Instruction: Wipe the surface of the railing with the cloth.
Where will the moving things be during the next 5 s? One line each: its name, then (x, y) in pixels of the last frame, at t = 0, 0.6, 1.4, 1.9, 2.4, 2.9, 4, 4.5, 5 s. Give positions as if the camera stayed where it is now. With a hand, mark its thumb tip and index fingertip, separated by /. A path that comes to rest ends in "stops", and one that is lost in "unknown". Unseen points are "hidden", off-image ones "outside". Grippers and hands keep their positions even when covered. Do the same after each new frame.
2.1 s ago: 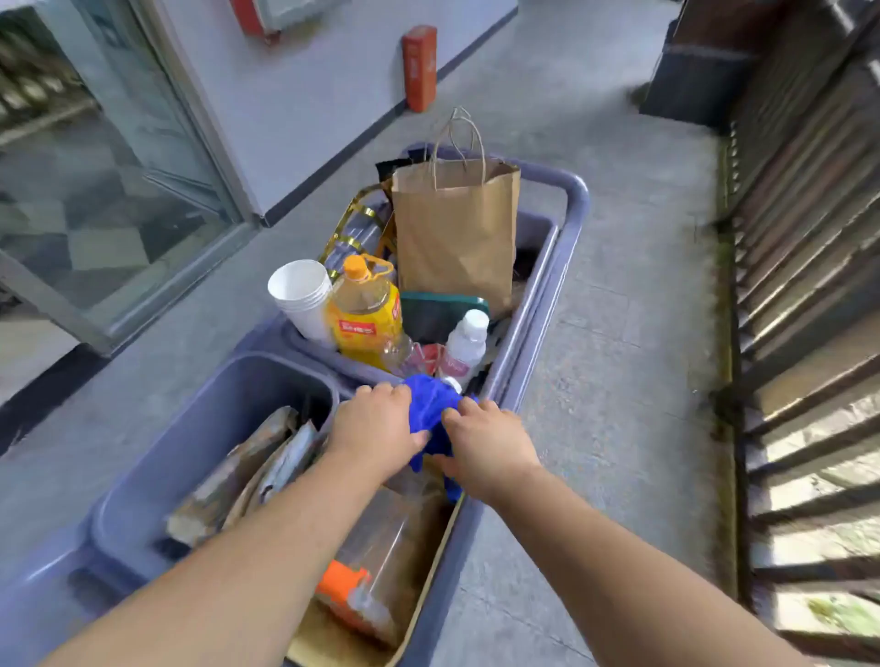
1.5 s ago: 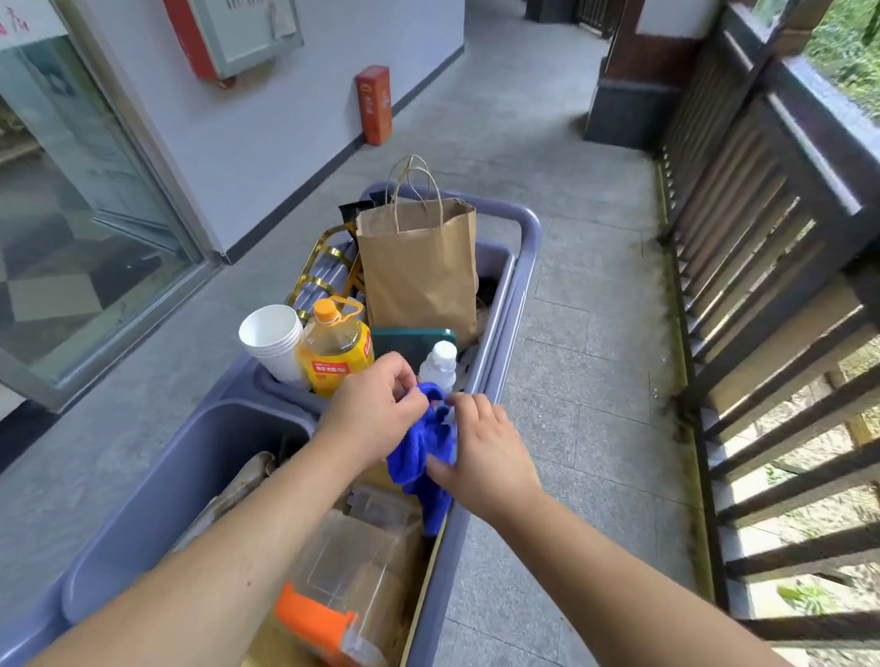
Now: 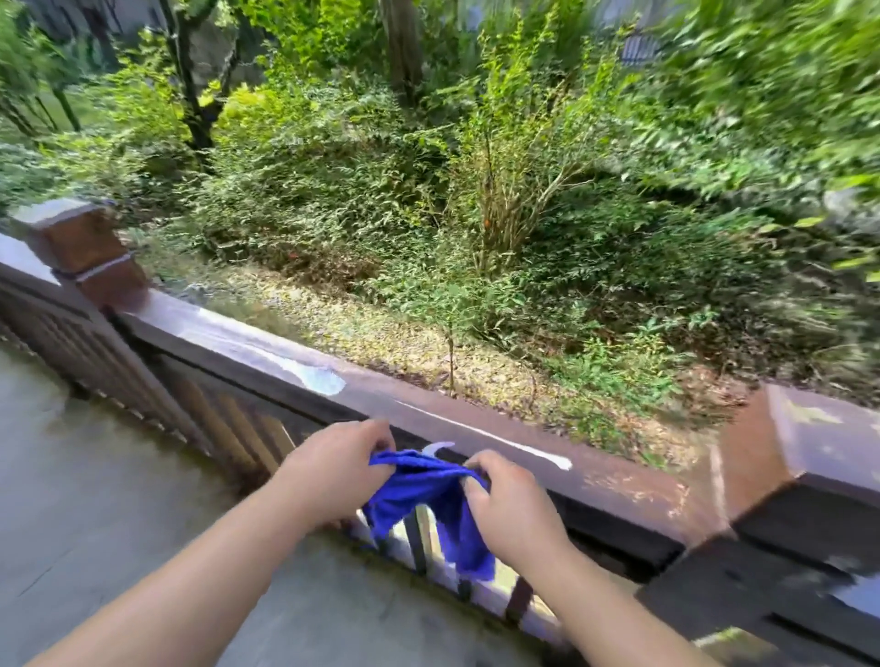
blue cloth: (429, 495) (561, 486) (556, 464) (486, 441) (473, 436) (418, 417) (339, 384) (296, 367) (280, 358)
left hand: (389, 461)/(385, 456) (526, 449)/(522, 440) (477, 457)/(465, 391) (418, 441)/(415, 382) (385, 429)/(392, 371) (373, 411)/(393, 372) (269, 383)/(294, 333) (239, 370)/(273, 327) (243, 359)/(271, 329)
right hand: (469, 479)/(464, 477) (626, 479)/(611, 468) (512, 468)/(530, 443) (456, 446)/(464, 424) (444, 438)/(453, 416) (383, 418)/(389, 395) (307, 389)/(316, 374) (281, 363)/(285, 354) (248, 346)/(259, 341)

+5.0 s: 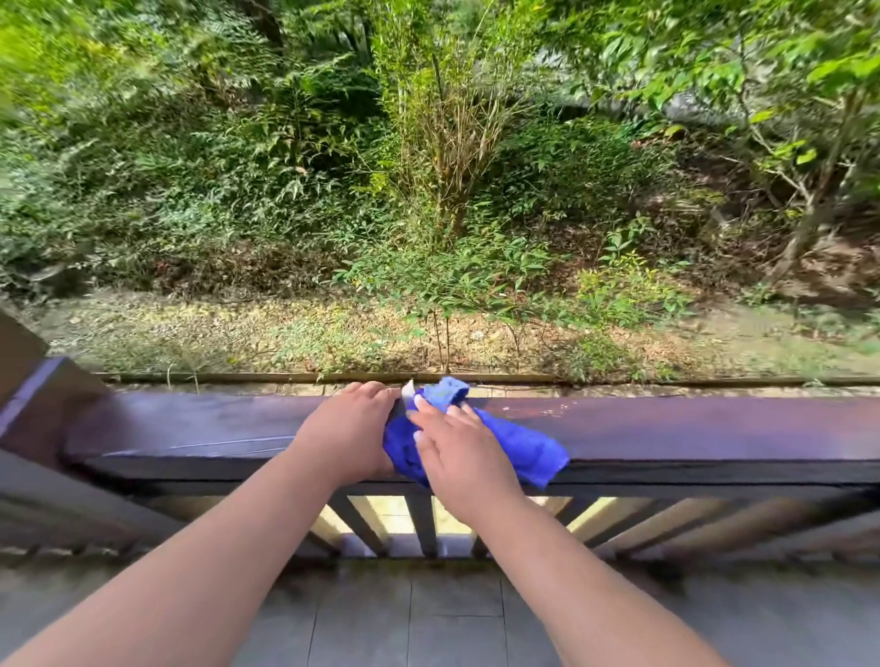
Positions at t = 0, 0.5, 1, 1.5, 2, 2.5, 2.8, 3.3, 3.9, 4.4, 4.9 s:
blue cloth: (474, 435) (489, 434) (383, 436) (395, 434) (234, 432) (241, 437) (174, 428) (172, 431) (36, 526) outside outside
left hand: (403, 455)/(397, 393) (407, 464)/(397, 397) (302, 466)/(303, 401) (244, 471)/(250, 384) (159, 458)/(181, 385) (129, 470)/(135, 405) (94, 458)/(104, 391) (75, 492)/(87, 404) outside outside outside
right hand: (420, 436)/(410, 419) (454, 449)/(440, 432) (323, 454)/(322, 435) (354, 436)/(351, 422) (181, 450)/(180, 428) (190, 448)/(195, 436) (99, 468)/(99, 434) (126, 467)/(105, 442) (54, 507)/(45, 495) outside outside

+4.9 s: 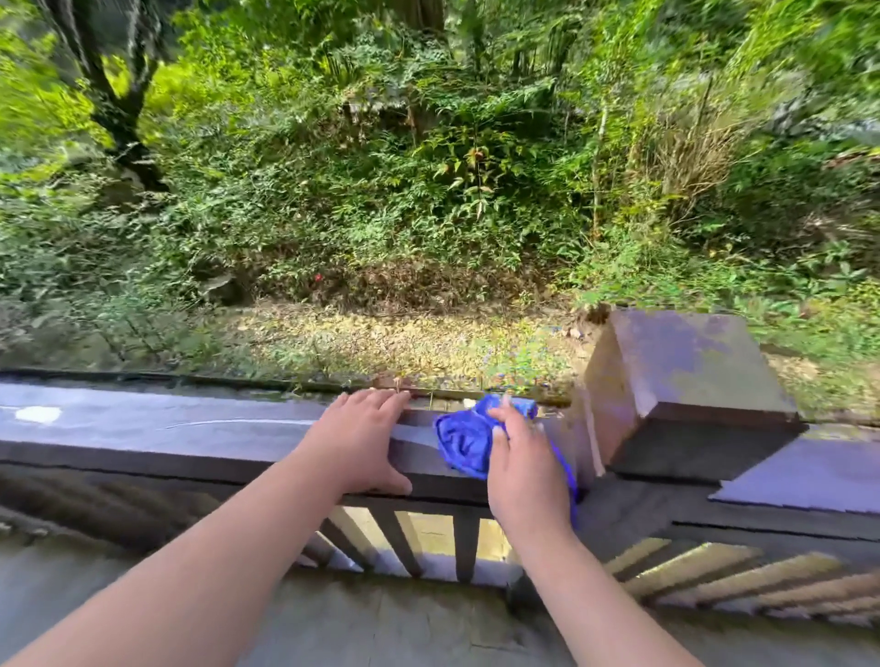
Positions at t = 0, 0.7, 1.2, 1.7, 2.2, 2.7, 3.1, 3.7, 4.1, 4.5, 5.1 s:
blue cloth: (488, 440) (470, 449) (375, 436) (380, 437) (336, 426) (351, 445) (281, 434) (157, 423) (164, 428) (148, 424) (36, 415)
left hand: (415, 492)/(407, 390) (323, 479)/(341, 401) (285, 475)/(293, 409) (293, 475)/(298, 400) (290, 474)/(291, 410) (257, 470)/(273, 407) (173, 464)/(205, 395) (81, 450)/(118, 397) (88, 459)/(125, 394) (79, 447)/(107, 405) outside/(4, 382)
right hand: (501, 431)/(491, 414) (432, 445)/(430, 421) (383, 409)/(369, 401) (322, 444)/(320, 423) (313, 389)/(303, 386) (315, 444)/(308, 429) (239, 423)/(239, 407) (111, 433)/(112, 415) (160, 390)/(147, 389) (88, 452)/(91, 434) (22, 396)/(11, 390)

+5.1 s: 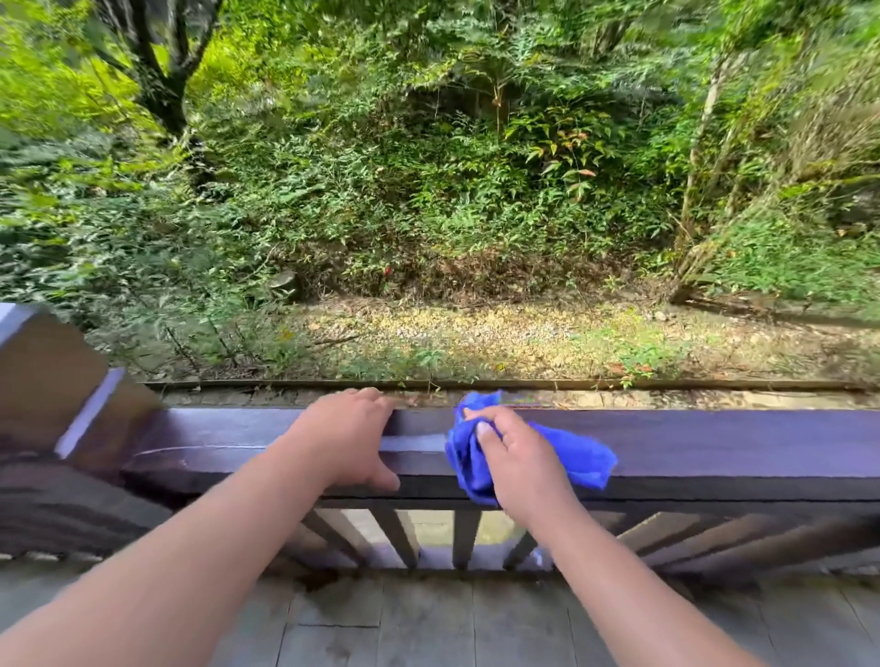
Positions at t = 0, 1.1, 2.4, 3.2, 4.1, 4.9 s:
blue cloth: (520, 448) (456, 452) (264, 440) (191, 440) (305, 447) (715, 473)
left hand: (404, 487)/(393, 410) (312, 482)/(313, 406) (169, 494)/(175, 427) outside (47, 457)/(36, 421) (592, 555)/(575, 514)
right hand: (482, 428)/(466, 422) (423, 425)/(407, 415) (206, 464)/(205, 449) (140, 482)/(131, 454) (261, 476)/(257, 449) (699, 466)/(686, 437)

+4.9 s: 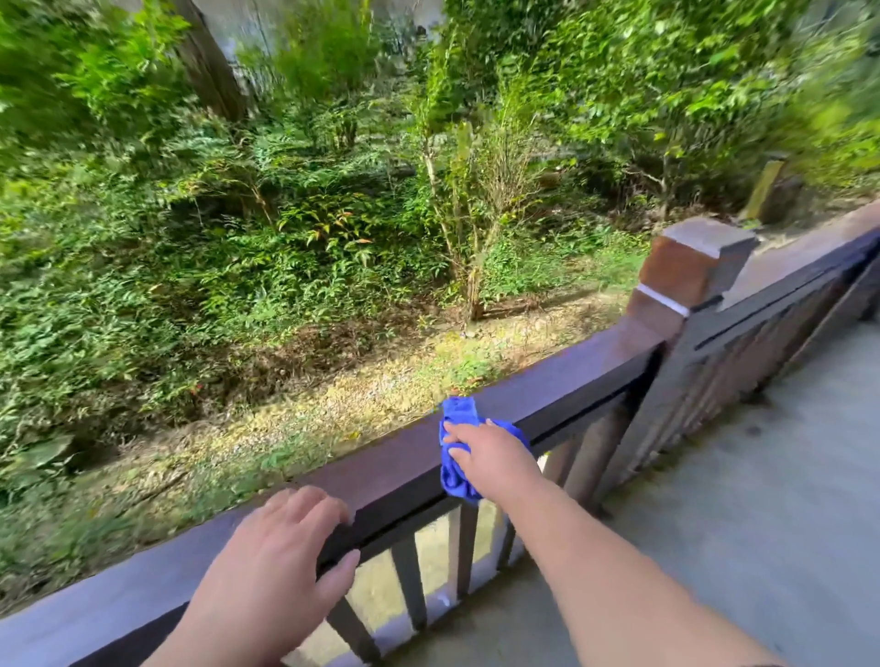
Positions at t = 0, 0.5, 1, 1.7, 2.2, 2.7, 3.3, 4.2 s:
blue cloth: (470, 443) (533, 395) (598, 352) (705, 429) (866, 364) (812, 262) (783, 261) (859, 222)
left hand: (361, 555)/(350, 531) (443, 479)/(421, 426) (522, 424)/(494, 386) (660, 386)/(636, 378) (836, 342)/(807, 322) (805, 290)/(763, 254) (803, 272)/(763, 263) (873, 230)/(830, 227)
right hand: (457, 443)/(446, 426) (528, 398)/(517, 389) (592, 348)/(587, 338) (733, 405)/(721, 395) (874, 330)/(860, 324) (822, 240)/(812, 240) (794, 261)/(779, 258) (863, 214)/(855, 216)

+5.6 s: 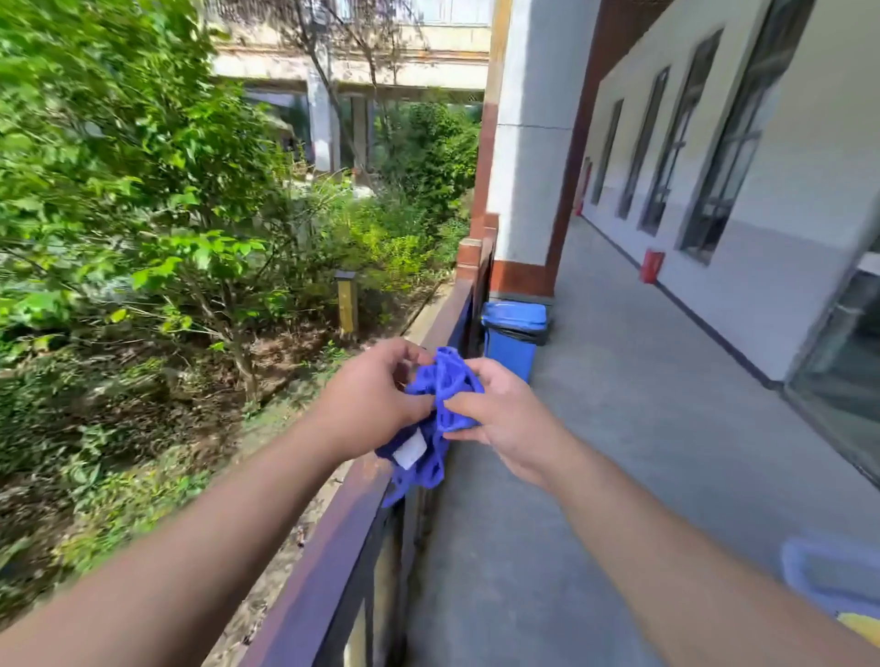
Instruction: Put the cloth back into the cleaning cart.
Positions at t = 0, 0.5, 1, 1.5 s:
blue cloth: (432, 415) (697, 401) outside outside
left hand: (435, 403)/(430, 368) (682, 397)/(679, 381) outside outside
right hand: (446, 401)/(443, 377) (720, 385)/(719, 367) outside outside

